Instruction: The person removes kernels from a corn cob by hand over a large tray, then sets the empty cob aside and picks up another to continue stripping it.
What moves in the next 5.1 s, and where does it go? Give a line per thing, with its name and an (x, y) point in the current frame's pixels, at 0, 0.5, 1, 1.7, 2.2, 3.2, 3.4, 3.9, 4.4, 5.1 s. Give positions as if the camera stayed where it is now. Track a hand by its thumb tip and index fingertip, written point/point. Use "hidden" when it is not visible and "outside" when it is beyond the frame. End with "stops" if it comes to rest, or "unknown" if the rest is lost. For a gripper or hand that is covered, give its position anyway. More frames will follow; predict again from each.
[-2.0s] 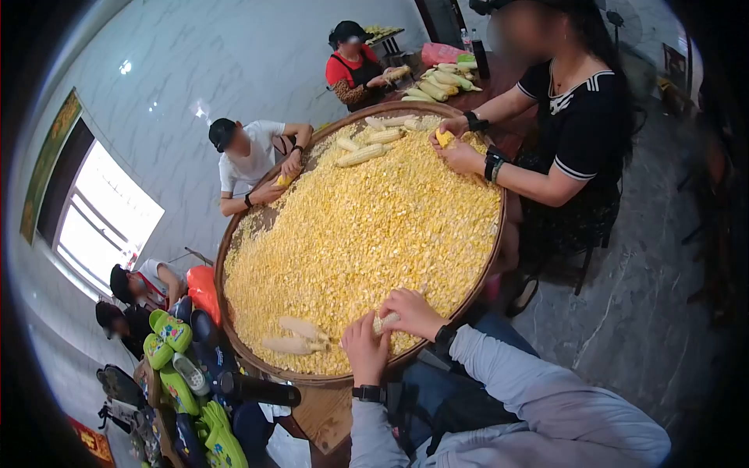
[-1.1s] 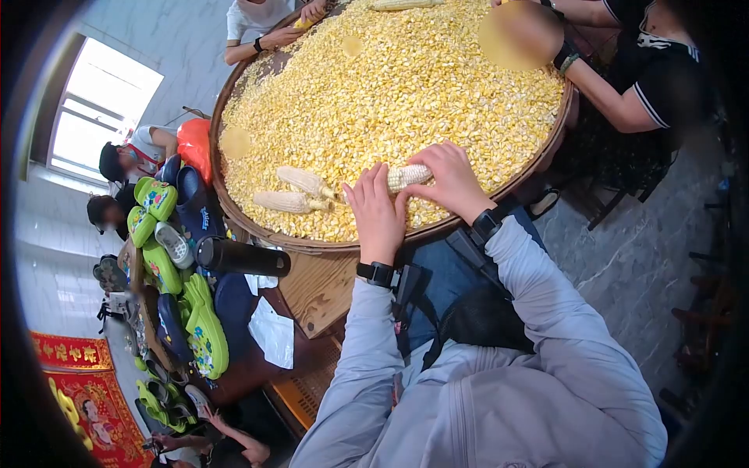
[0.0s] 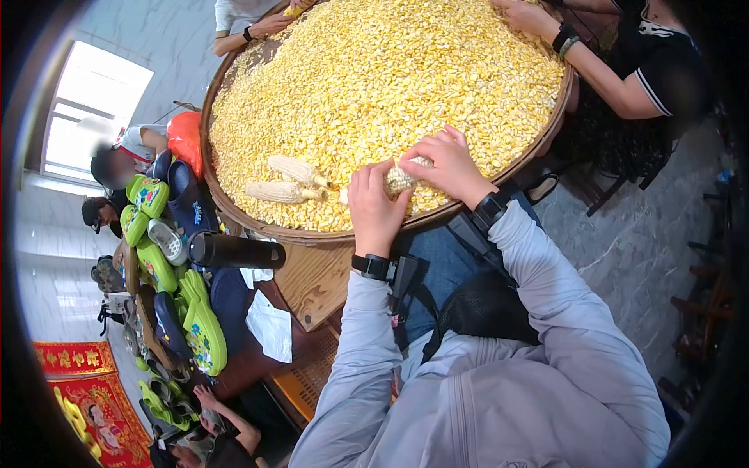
left hand: (406, 190)/(390, 163) (407, 187)/(384, 156) (409, 186)/(379, 152) stops

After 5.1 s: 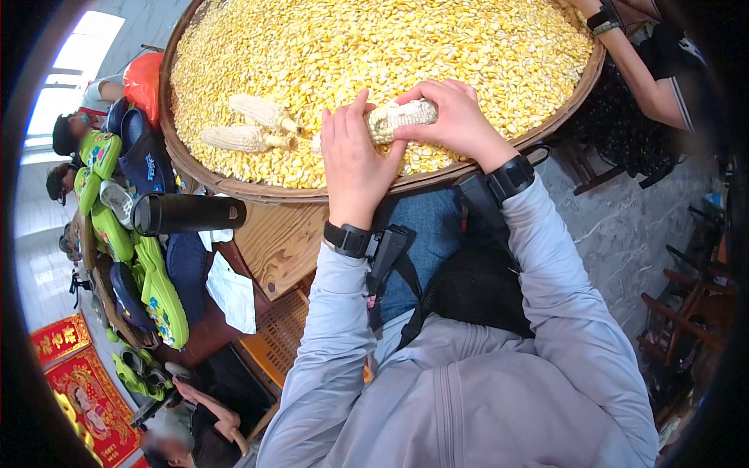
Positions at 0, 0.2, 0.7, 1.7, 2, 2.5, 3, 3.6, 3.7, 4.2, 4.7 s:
pale corn cob with white kernels: (384, 123) (383, 123) (383, 123) (381, 124) (382, 123) (384, 123) (388, 109) (364, 98) (354, 96) (305, 101) (309, 100)
left hand: (400, 136)/(365, 89) (401, 138)/(364, 90) (402, 138)/(365, 89) (401, 138)/(363, 89) (402, 137)/(362, 87) (403, 137)/(365, 87) (397, 131)/(362, 95) (372, 120)/(333, 101) (366, 118)/(326, 101) (328, 122)/(285, 122) (331, 121)/(286, 119)
right hand: (398, 125)/(400, 102) (401, 124)/(401, 104) (395, 128)/(406, 103) (394, 132)/(404, 106) (395, 127)/(404, 104) (402, 109)/(403, 96) (431, 98)/(435, 86) (486, 107)/(483, 83) (484, 110)/(488, 81) (359, 132)/(349, 120) (379, 140)/(359, 128)

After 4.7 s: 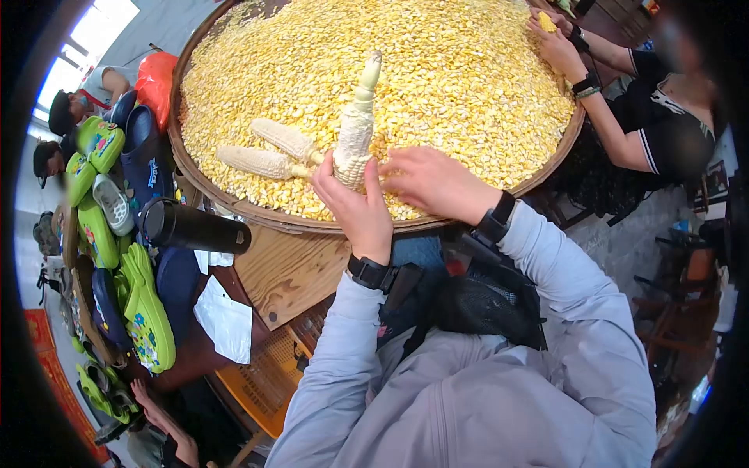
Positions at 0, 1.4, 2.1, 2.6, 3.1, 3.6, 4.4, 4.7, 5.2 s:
pale corn cob with white kernels: (355, 138) (419, 176) stops
left hand: (372, 161)/(330, 152) (432, 191)/(414, 160) stops
right hand: (407, 183)/(392, 170) (433, 160)/(437, 155) (427, 174)/(435, 160) (428, 167)/(434, 158) (424, 175)/(434, 159) (421, 174)/(431, 162) (421, 183)/(429, 163) (416, 183)/(428, 161) (430, 180)/(430, 158)

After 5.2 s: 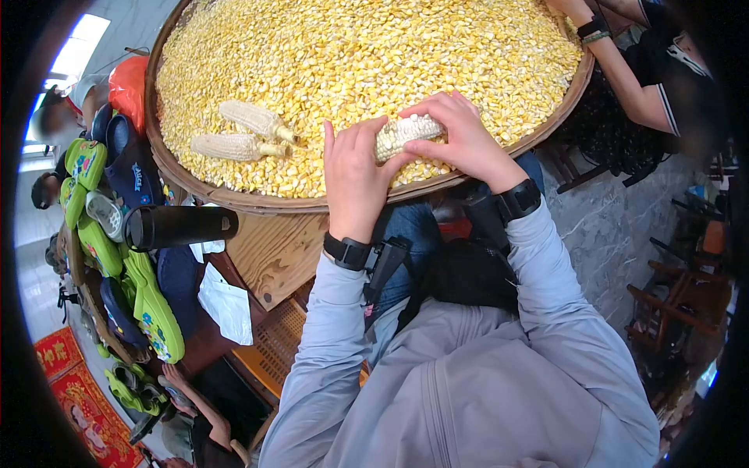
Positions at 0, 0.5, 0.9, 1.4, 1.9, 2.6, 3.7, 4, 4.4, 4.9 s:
right hand: (407, 143)/(406, 117) (405, 141)/(403, 116) (409, 120)/(404, 115) (401, 136)/(405, 119) (396, 141)/(407, 119) (392, 145)/(406, 117) (396, 146)/(402, 118) (402, 144)/(406, 120) (404, 127)/(407, 112) (433, 95)/(440, 81)

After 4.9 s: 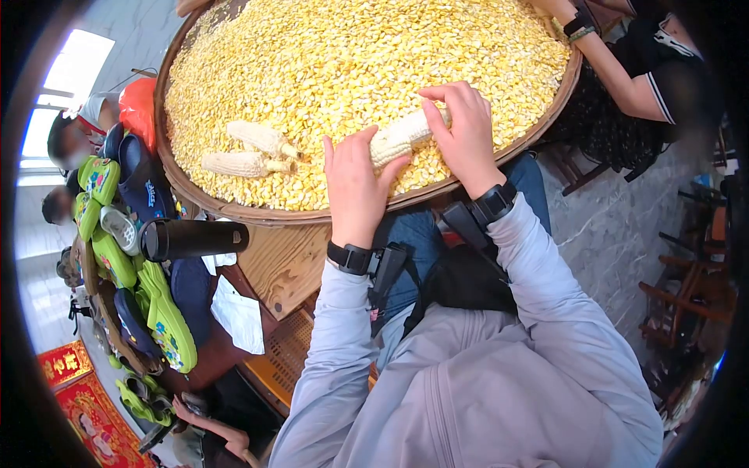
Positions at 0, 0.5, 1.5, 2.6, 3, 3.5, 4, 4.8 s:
right hand: (422, 106)/(428, 93) (410, 135)/(411, 126) (405, 135)/(412, 128) (395, 137)/(416, 126) (396, 144)/(414, 128) (399, 148)/(398, 129) (395, 159)/(405, 143) (400, 159)/(397, 142)

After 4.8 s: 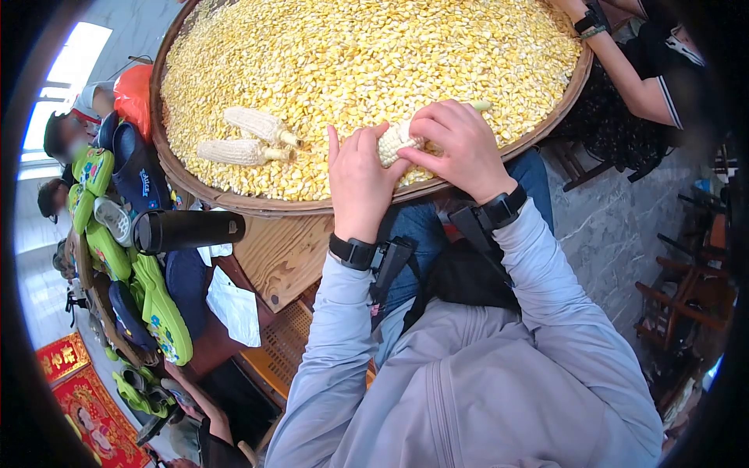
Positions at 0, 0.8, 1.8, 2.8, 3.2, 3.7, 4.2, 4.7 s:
right hand: (407, 149)/(403, 132) (409, 156)/(411, 139) (417, 155)/(412, 137) (414, 155)/(418, 147) (421, 131)/(423, 110) (404, 115)/(415, 108) (405, 111)/(413, 105) (396, 114)/(414, 108)

